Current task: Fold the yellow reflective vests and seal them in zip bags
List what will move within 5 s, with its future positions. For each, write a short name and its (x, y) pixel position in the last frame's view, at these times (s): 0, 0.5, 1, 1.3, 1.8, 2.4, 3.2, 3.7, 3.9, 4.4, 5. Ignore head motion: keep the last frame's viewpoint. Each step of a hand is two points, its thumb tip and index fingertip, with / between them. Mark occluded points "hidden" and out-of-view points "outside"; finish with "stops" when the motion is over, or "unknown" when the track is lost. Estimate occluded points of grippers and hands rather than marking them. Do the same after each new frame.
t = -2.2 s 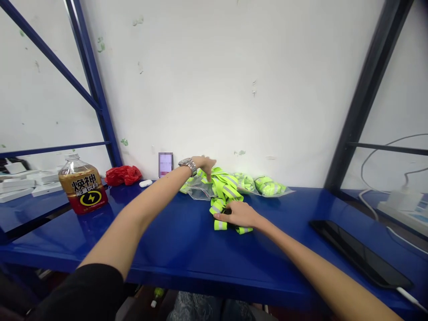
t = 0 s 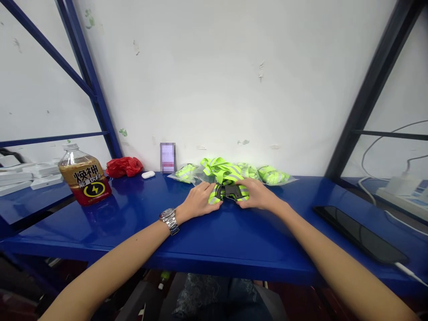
yellow reflective vest with black buckle: (224, 179) (225, 178) (226, 178) (224, 178) (223, 179) (222, 179) (219, 178) (217, 176) (214, 173) (218, 176) (225, 179)
left hand: (221, 202)/(217, 189) (218, 197)/(214, 184) (220, 199)/(215, 184) (220, 199)/(215, 185) (227, 207)/(224, 191) (242, 214)/(241, 213) (221, 170)/(222, 174) (215, 164)/(213, 168) (224, 165)/(222, 171) (219, 168)/(217, 168) (226, 184)/(225, 183)
right hand: (239, 202)/(234, 186) (243, 195)/(242, 179) (238, 199)/(236, 181) (238, 201)/(235, 179) (235, 207)/(232, 184) (232, 190)/(234, 179) (230, 193)/(228, 182) (217, 207)/(209, 203) (214, 208)/(212, 201) (217, 200)/(212, 182) (237, 181)/(235, 184)

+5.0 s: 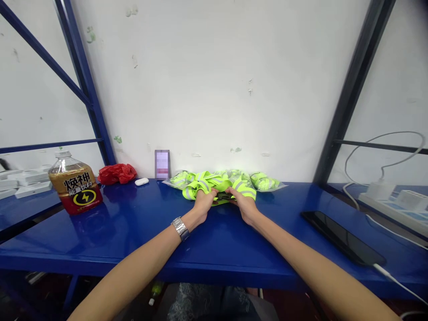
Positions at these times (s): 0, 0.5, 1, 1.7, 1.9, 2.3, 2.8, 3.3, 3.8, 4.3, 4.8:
left hand: (219, 191)/(218, 190) (208, 201)/(213, 202) (210, 213)/(216, 213) (225, 221)/(221, 221) (228, 222)/(225, 215) (225, 215)/(224, 212) (229, 220)/(228, 212) (223, 210)/(226, 205) (223, 210)/(228, 201) (222, 212)/(225, 205) (217, 212)/(213, 211)
right hand: (229, 188)/(228, 190) (229, 195)/(229, 192) (232, 204)/(225, 198) (220, 227)/(216, 217) (218, 232)/(210, 215) (213, 219)/(208, 210) (212, 210)/(208, 209) unknown

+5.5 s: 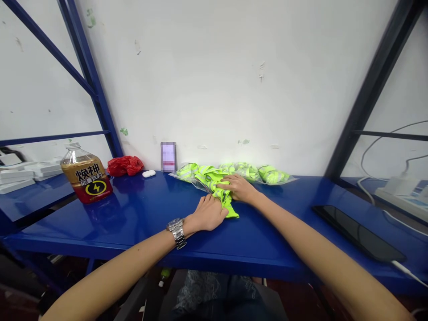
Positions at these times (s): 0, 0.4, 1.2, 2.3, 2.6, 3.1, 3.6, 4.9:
left hand: (225, 208)/(220, 209) (226, 207)/(221, 204) (223, 208)/(218, 197) (220, 205)/(223, 199) (222, 209)/(226, 203) (229, 205)/(220, 206) (225, 202)/(219, 204) (221, 203)/(220, 200)
right hand: (230, 188)/(217, 187) (237, 202)/(223, 189) (227, 217)/(223, 210) (227, 204)/(224, 199) (232, 217)/(229, 191) (233, 202)/(230, 197) (229, 196)/(233, 206) (233, 203)/(229, 202)

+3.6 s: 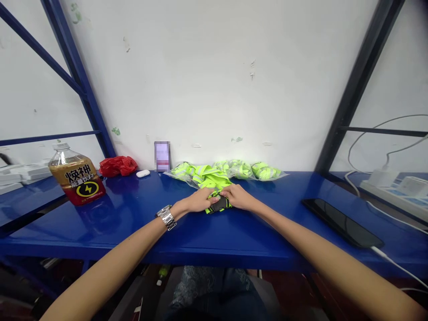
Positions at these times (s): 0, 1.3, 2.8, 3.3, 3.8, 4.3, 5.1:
yellow reflective vest with black buckle: (213, 185) (213, 186) (213, 187) (214, 188) (220, 198) (226, 201) (219, 200)
left hand: (219, 199)/(213, 202) (215, 200)/(214, 197) (210, 193)/(212, 190) (215, 205)/(216, 193) (218, 197)/(215, 202) (210, 199)/(221, 193) (225, 213)/(223, 198)
right hand: (222, 193)/(226, 203) (227, 199)/(223, 199) (225, 202)/(219, 192) (224, 202)/(217, 193) (231, 198)/(230, 196) (226, 200)/(231, 200) (229, 217)/(225, 197)

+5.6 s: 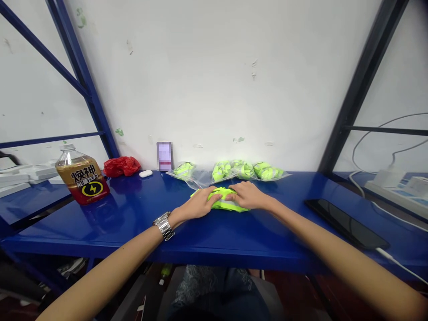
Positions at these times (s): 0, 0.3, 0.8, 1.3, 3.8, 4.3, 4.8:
yellow reflective vest with black buckle: (226, 199) (230, 198) (226, 197) (220, 197) (227, 175) (220, 177) (217, 177)
left hand: (221, 195)/(218, 198) (220, 190)/(218, 188) (221, 191)/(222, 193) (223, 215)/(221, 199) (225, 165)/(221, 166) unknown
right hand: (225, 196)/(234, 197) (222, 191)/(233, 193) (222, 196)/(223, 190) (219, 205)/(221, 195) (236, 168)/(232, 167) (229, 172)/(229, 167) (211, 199)/(221, 164)

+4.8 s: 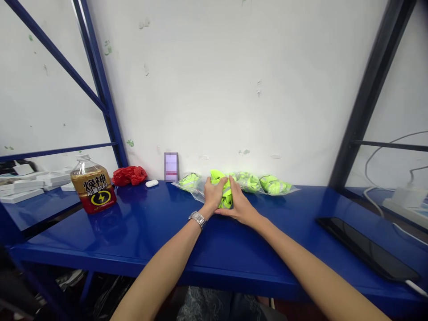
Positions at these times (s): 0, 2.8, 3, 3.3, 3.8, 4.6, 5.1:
yellow reflective vest with black buckle: (223, 190) (243, 183) (242, 184) (242, 183) (245, 182) (237, 192) (235, 202)
empty clear zip bag: (199, 190) (199, 190) (199, 190) (199, 190) (199, 190) (205, 193) (214, 172)
left hand: (225, 178)/(220, 180) (251, 197)/(245, 192) (246, 196)/(242, 194) (242, 193)/(242, 191) (248, 197)/(240, 193) (195, 196)/(201, 192) (211, 186)/(212, 187)
right hand: (216, 212)/(227, 176) (242, 189)/(244, 183) (242, 189)/(242, 184) (237, 187)/(238, 183) (238, 184)/(244, 178) (233, 196)/(236, 187) (231, 208)/(228, 197)

